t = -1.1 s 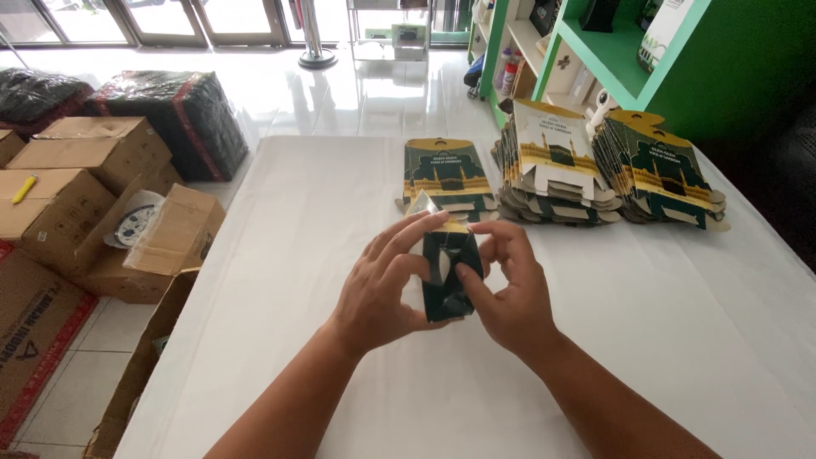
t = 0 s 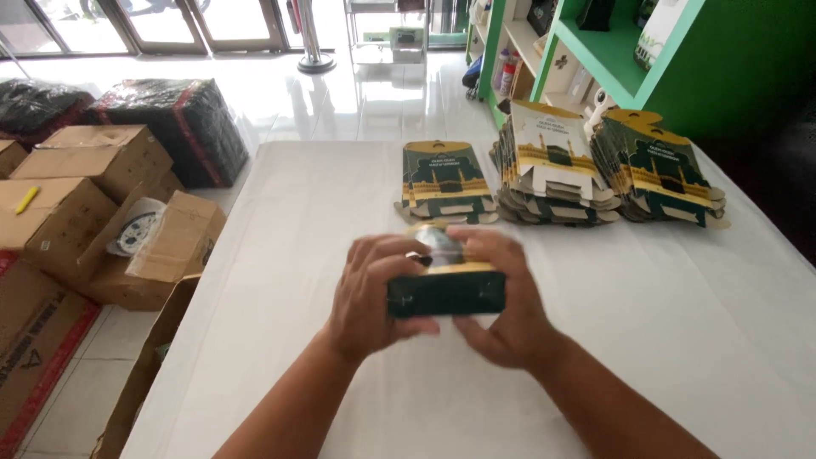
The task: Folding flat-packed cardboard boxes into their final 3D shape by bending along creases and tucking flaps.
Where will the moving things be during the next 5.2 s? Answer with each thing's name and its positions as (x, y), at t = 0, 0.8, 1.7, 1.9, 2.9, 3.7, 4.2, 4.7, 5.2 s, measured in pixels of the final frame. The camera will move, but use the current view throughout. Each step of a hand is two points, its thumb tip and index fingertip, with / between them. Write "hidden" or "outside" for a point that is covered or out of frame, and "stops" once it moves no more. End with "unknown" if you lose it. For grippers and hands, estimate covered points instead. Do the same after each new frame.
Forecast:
green and yellow cardboard gift box: (445, 277) (450, 277) (456, 222) (438, 256) (438, 275) (427, 262) (426, 262) (429, 273) (449, 277)
left hand: (440, 338)/(420, 266) (461, 351)/(428, 264) (423, 252)/(365, 196) (462, 309)/(395, 193) (453, 322)/(415, 211) (387, 247)/(410, 213) (381, 243)/(386, 223) (382, 231)/(413, 259) (464, 294)/(440, 288)
right hand: (446, 312)/(464, 249) (470, 320)/(476, 270) (482, 238)/(513, 198) (465, 260)/(475, 225) (498, 286)/(465, 256) (450, 273)/(445, 256) (464, 267)/(473, 238) (483, 257)/(472, 270) (447, 273)/(470, 254)

